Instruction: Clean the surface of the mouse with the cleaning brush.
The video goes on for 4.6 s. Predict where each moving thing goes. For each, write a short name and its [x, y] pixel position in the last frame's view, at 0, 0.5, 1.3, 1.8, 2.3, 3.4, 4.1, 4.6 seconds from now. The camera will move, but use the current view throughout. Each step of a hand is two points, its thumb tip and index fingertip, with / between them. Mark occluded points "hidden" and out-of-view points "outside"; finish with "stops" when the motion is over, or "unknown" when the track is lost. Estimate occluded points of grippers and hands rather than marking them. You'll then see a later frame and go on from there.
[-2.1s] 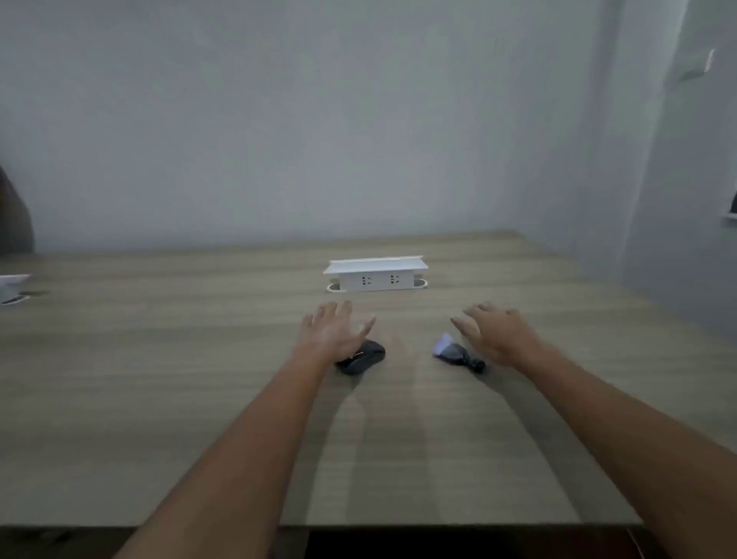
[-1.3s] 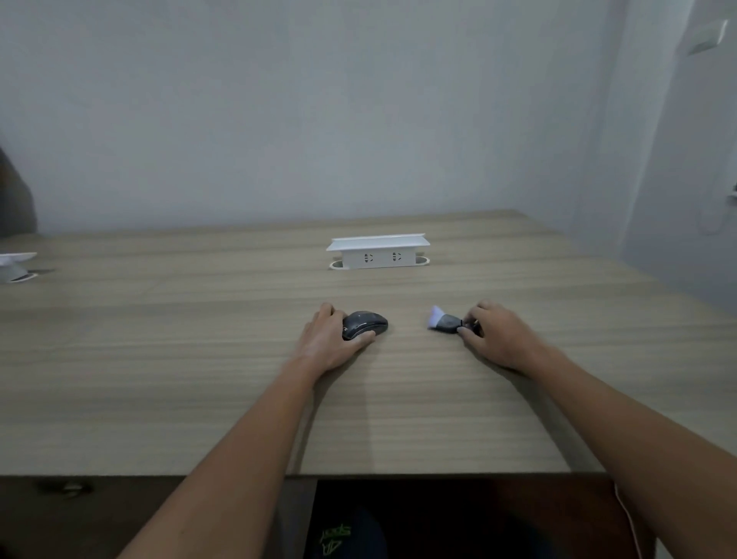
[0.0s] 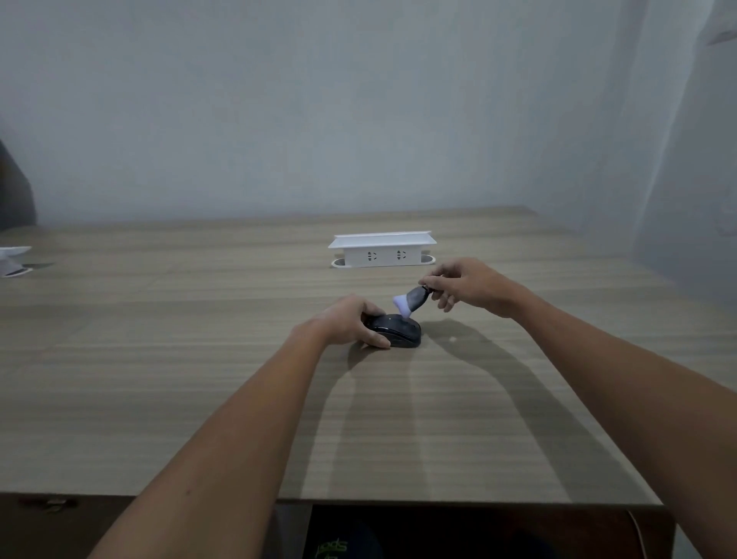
black cleaning brush with pale bristles: [419, 296] [417, 294] [411, 301] [415, 296] [440, 304] [425, 312] [424, 307] [408, 297]
right hand: [426, 281]/[425, 288] [420, 280]/[423, 287] [415, 288]/[422, 298] [419, 287]/[424, 296] [434, 296]/[442, 304] [428, 299]/[430, 307] [427, 298]/[428, 306] [410, 291]/[420, 298]

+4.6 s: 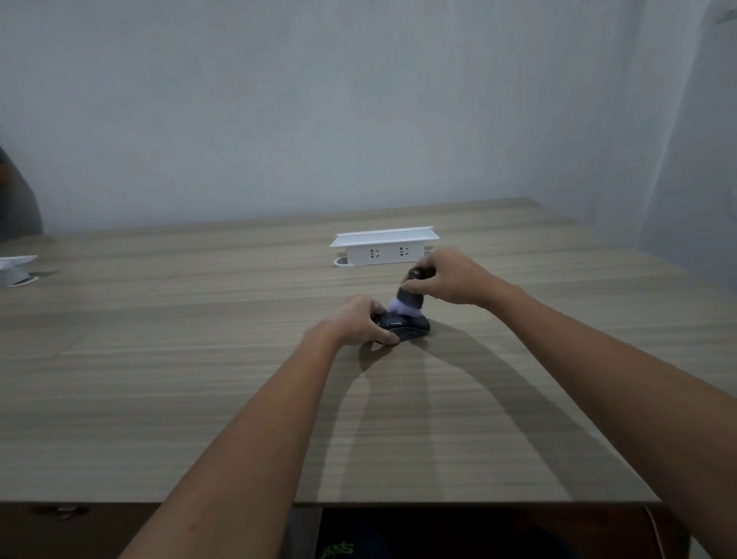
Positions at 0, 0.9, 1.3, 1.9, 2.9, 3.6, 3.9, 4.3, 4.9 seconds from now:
black cleaning brush with pale bristles: [411, 294] [429, 301] [432, 306] [433, 304] [435, 295] [423, 308] [430, 312] [445, 302] [437, 305]
left hand: [395, 342]/[390, 333] [396, 340]/[389, 332] [402, 339]/[389, 331] [405, 324]/[395, 327] [411, 327]/[402, 325] [405, 325]/[403, 321] [403, 325]/[402, 319] [405, 325]/[404, 318] [402, 313]/[404, 315]
right hand: [412, 288]/[423, 294] [431, 294]/[441, 302] [431, 298]/[437, 303] [435, 295]/[445, 301] [431, 296]/[436, 301] [424, 300]/[425, 304] [432, 305]/[433, 310] [439, 298]/[443, 304] [432, 299]/[437, 304]

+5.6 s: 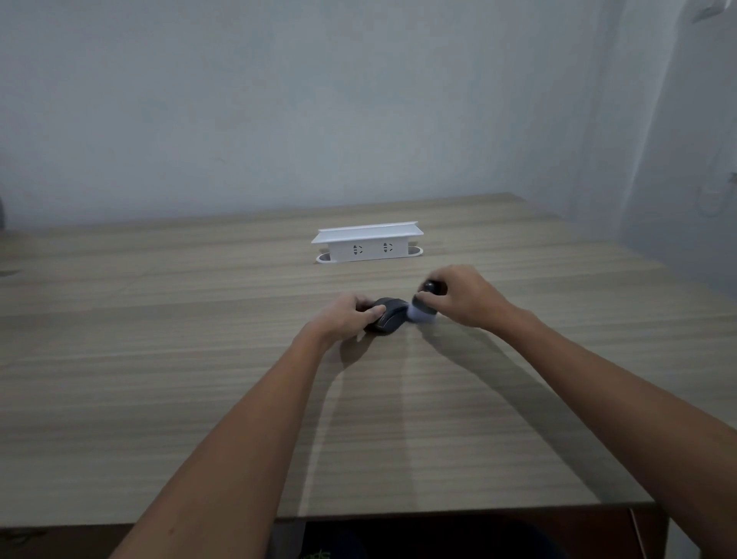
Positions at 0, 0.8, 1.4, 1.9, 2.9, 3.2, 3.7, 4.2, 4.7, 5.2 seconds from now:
black cleaning brush with pale bristles: [425, 302] [405, 309] [406, 309] [427, 299] [404, 299] [404, 302] [429, 296] [420, 309] [427, 302] [437, 305]
left hand: [381, 308]/[385, 314] [380, 309]/[383, 317] [380, 310]/[385, 316] [382, 302]/[381, 322] [379, 337]/[391, 305] [380, 337]/[392, 304] stops
right hand: [420, 294]/[426, 300] [406, 301]/[407, 306] [407, 300]/[405, 304] [426, 290]/[443, 300] [405, 286]/[414, 296] [405, 288]/[415, 299] [429, 287]/[432, 295] [421, 294]/[421, 300] [434, 295]/[430, 294] [435, 296]/[434, 296]

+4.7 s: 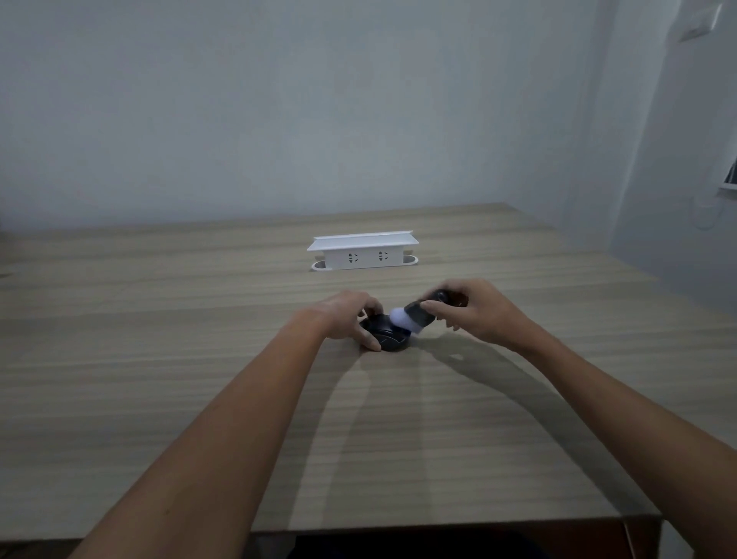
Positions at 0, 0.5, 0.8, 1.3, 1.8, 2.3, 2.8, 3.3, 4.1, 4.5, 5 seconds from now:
black cleaning brush with pale bristles: [421, 312] [432, 316] [424, 312] [409, 320] [433, 316] [419, 322] [412, 326] [426, 313] [412, 325] [409, 330] [417, 323]
left hand: [379, 346]/[379, 314] [379, 346]/[377, 317] [383, 347]/[370, 319] [372, 321]/[384, 315] [383, 320]/[384, 315] stops
right hand: [428, 305]/[424, 305] [429, 307]/[428, 307] [424, 305]/[420, 304] [413, 312]/[408, 311] [428, 308]/[427, 309] [416, 310]/[415, 314] [410, 314]/[408, 317] [421, 303]/[423, 307] [414, 313]/[411, 314] [413, 320]/[409, 320] [418, 312]/[420, 316]

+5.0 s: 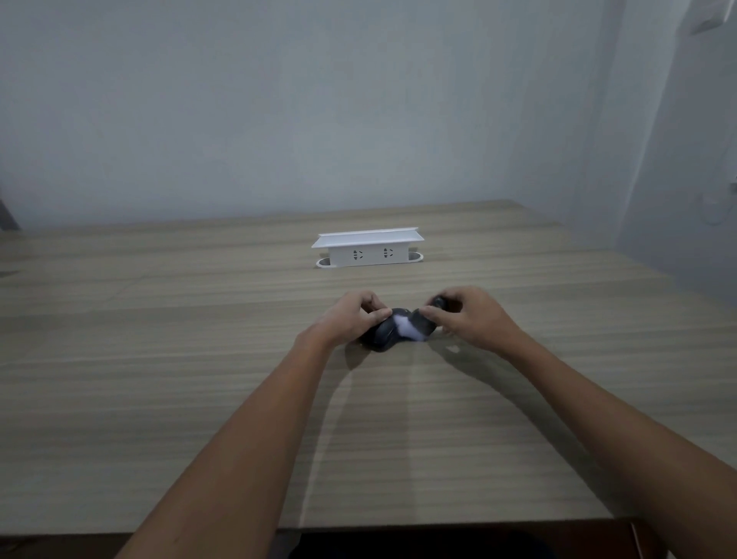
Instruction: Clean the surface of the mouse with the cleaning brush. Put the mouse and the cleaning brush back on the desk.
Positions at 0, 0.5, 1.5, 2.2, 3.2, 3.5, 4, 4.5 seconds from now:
black computer mouse: [386, 330] [386, 331] [387, 332] [392, 334] [388, 335] [378, 335] [369, 322] [369, 324]
black cleaning brush with pale bristles: [423, 320] [424, 312] [421, 301] [425, 314] [441, 319] [439, 313] [433, 315] [434, 322]
left hand: [389, 311]/[385, 316] [388, 311]/[384, 316] [365, 327]/[382, 307] [375, 344]/[387, 309] [371, 343]/[378, 311] [367, 347]/[361, 323] [373, 326]/[354, 316] [352, 291]/[337, 297]
right hand: [423, 309]/[425, 313] [423, 302]/[423, 304] [421, 288]/[424, 294] [420, 305]/[419, 308] [441, 310]/[438, 312] [449, 307]/[445, 310] [444, 314]/[456, 334] [457, 303]/[459, 310]

